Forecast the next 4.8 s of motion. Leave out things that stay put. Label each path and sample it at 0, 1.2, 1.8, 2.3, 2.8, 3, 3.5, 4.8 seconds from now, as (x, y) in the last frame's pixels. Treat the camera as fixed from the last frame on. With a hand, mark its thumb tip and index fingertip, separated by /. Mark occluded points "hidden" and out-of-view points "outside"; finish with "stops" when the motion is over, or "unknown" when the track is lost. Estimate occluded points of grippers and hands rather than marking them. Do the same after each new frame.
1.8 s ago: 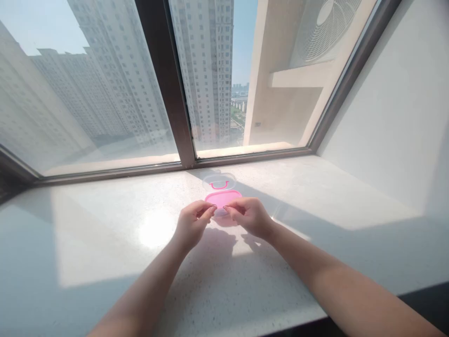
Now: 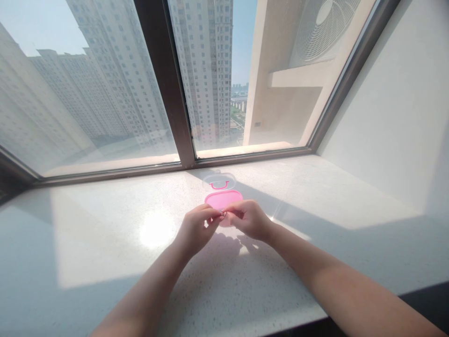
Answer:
small red ring: (225, 213) (223, 215) (222, 216) (221, 213) (221, 213) (223, 209) (235, 193) (233, 195)
left hand: (220, 217)/(223, 220) (218, 218)/(221, 222) (220, 220)/(223, 223) (220, 218)/(223, 218) (221, 218)/(225, 218) (220, 218)/(224, 213) (216, 214)/(220, 208) (218, 216)/(222, 211)
right hand: (230, 215)/(222, 220) (230, 221)/(212, 218) (223, 217)/(217, 216) (222, 214)/(218, 216) (222, 215)/(218, 215) (224, 210)/(222, 210) (237, 195)/(232, 194) (235, 197)/(234, 199)

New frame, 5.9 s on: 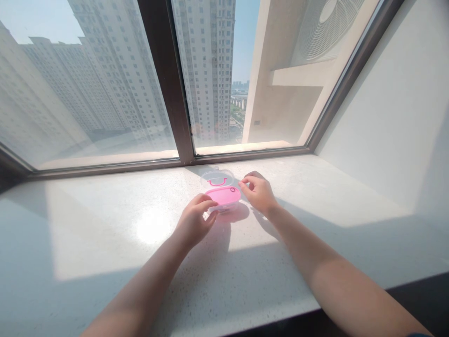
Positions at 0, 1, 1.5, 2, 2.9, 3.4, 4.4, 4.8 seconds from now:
small clear plastic bag: (217, 210) hidden hidden hidden (221, 217) (221, 219) (220, 221) (222, 209)
left hand: (216, 211)/(220, 207) (199, 220)/(203, 221) (196, 217)/(199, 222) (206, 206)/(210, 207) (217, 217)/(224, 215) (220, 213)/(224, 214) (221, 216)/(222, 221) (219, 208)/(219, 211)
right hand: (240, 184)/(241, 187) (243, 186)/(242, 191) (242, 186)/(242, 192) (233, 202)/(229, 198) (232, 220)/(230, 226) (229, 227)/(226, 231) (230, 226)/(227, 230) (227, 205)/(226, 210)

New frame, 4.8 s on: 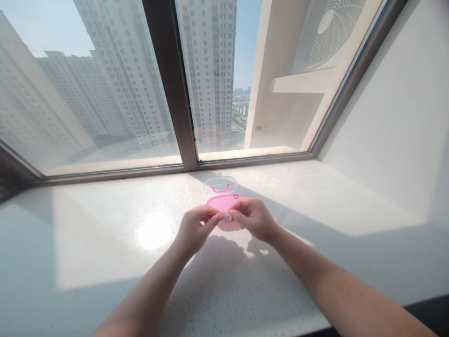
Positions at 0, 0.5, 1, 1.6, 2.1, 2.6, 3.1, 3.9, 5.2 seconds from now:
left hand: (222, 215)/(223, 219) (223, 218)/(224, 221) (225, 217)/(222, 223) (225, 223)/(226, 228) (223, 220)/(226, 221) (222, 215)/(221, 219) (220, 216)/(219, 219) (220, 217)/(220, 220) (219, 218)/(218, 225)
right hand: (231, 213)/(230, 218) (228, 223)/(226, 227) (229, 217)/(229, 223) (228, 219)/(227, 221) (227, 222)/(225, 224) (229, 212)/(229, 216) (230, 214)/(230, 219) stops

